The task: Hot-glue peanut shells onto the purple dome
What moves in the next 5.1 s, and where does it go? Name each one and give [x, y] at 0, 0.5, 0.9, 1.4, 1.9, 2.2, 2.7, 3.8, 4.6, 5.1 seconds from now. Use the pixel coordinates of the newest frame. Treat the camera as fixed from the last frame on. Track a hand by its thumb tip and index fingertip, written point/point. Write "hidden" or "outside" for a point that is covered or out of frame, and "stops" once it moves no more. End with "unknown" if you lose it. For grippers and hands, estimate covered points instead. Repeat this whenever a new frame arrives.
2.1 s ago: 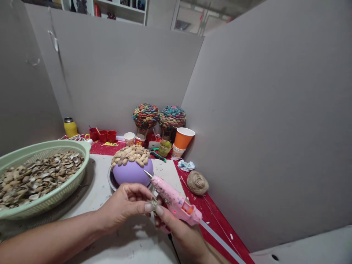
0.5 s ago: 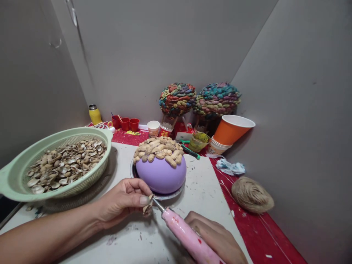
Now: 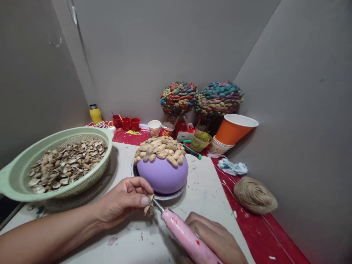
peanut shell half: [149, 205] [149, 206] [150, 206] [150, 207] [150, 206] [151, 206] [152, 203] [151, 199] [150, 196] [149, 195]
left hand: [152, 203]/[151, 195] [153, 203]/[150, 196] [153, 203]/[151, 197] [153, 204]/[151, 196] [150, 203]/[150, 192] [151, 202]/[150, 191] [151, 202]/[149, 189] [149, 197]/[146, 184] [148, 195]/[146, 182] [148, 192]/[146, 181]
right hand: [179, 241]/[188, 249] [180, 240]/[188, 249] [181, 239]/[190, 250] [181, 239]/[193, 252] [183, 238]/[193, 253] [185, 238]/[195, 254] [184, 237]/[193, 255] [184, 239]/[197, 257] [182, 238]/[191, 255] [181, 238]/[194, 258]

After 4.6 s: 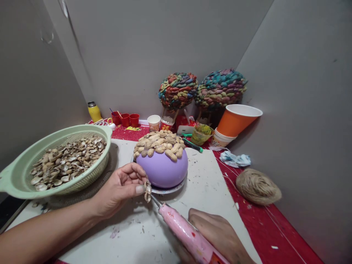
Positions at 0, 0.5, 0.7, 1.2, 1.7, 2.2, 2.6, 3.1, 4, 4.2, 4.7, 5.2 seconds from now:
peanut shell half: [147, 191] [147, 189] [146, 189] [150, 197] [151, 201] [150, 200] [150, 198] [150, 196] [149, 191] [149, 190] stops
left hand: [146, 189]/[144, 177] [145, 187]/[143, 176] [146, 186]/[143, 176] [149, 196]/[147, 180] [151, 200]/[149, 182] [151, 198]/[149, 181] [150, 196]/[148, 180] [149, 194]/[147, 178] [149, 190]/[146, 176] [149, 188]/[145, 175] [147, 186]/[144, 174] [146, 184]/[144, 172]
right hand: [182, 231]/[190, 247] [181, 231]/[193, 249] [181, 231]/[197, 252] [183, 230]/[197, 251] [182, 230]/[199, 252] [181, 232]/[194, 249] [180, 232]/[190, 245] [179, 232]/[191, 248] [180, 235]/[194, 250] [180, 236]/[194, 249] [178, 231]/[192, 249] [180, 227]/[198, 251]

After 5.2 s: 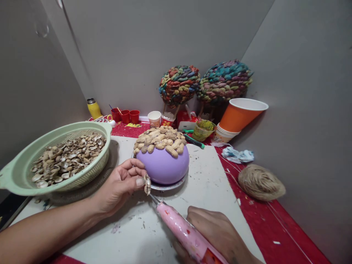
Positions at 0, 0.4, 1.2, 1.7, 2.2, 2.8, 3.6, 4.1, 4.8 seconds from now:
pink hot glue gun: [185, 232] [187, 234] [185, 234] [191, 230] [207, 225] [215, 191] stops
peanut shell half: [147, 185] [148, 187] [148, 186] [147, 187] [120, 175] [127, 169] hidden hidden hidden
left hand: [146, 181]/[144, 169] [146, 184]/[142, 173] [147, 182]/[142, 172] [146, 183]/[142, 171] [111, 174]/[111, 157] [126, 175]/[122, 168] [160, 169]/[176, 160] [164, 167]/[172, 162] [162, 170]/[168, 163]
right hand: [181, 223]/[199, 247] [183, 233]/[197, 250] [179, 231]/[196, 245] [185, 229]/[200, 248] [203, 224]/[218, 238] [224, 197]/[229, 195] [163, 131]/[152, 128] stops

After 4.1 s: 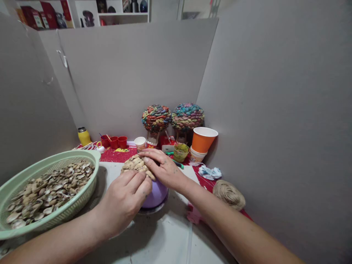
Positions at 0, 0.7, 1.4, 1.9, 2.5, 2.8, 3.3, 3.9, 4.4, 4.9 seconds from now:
left hand: [146, 190]/[153, 184] [144, 192]/[149, 186] [129, 164]/[136, 152] [136, 170]/[141, 158] [137, 172]/[142, 160] [136, 172]/[141, 160] [136, 173]/[141, 161] [140, 181]/[141, 161] stops
right hand: [145, 159]/[137, 157] [146, 159]/[138, 158] [147, 160]/[142, 152] [141, 181]/[136, 180] [144, 180]/[139, 181] [146, 183]/[140, 178] [149, 192]/[141, 191] [160, 188]/[154, 178] [153, 180]/[153, 159] [152, 182]/[152, 160]

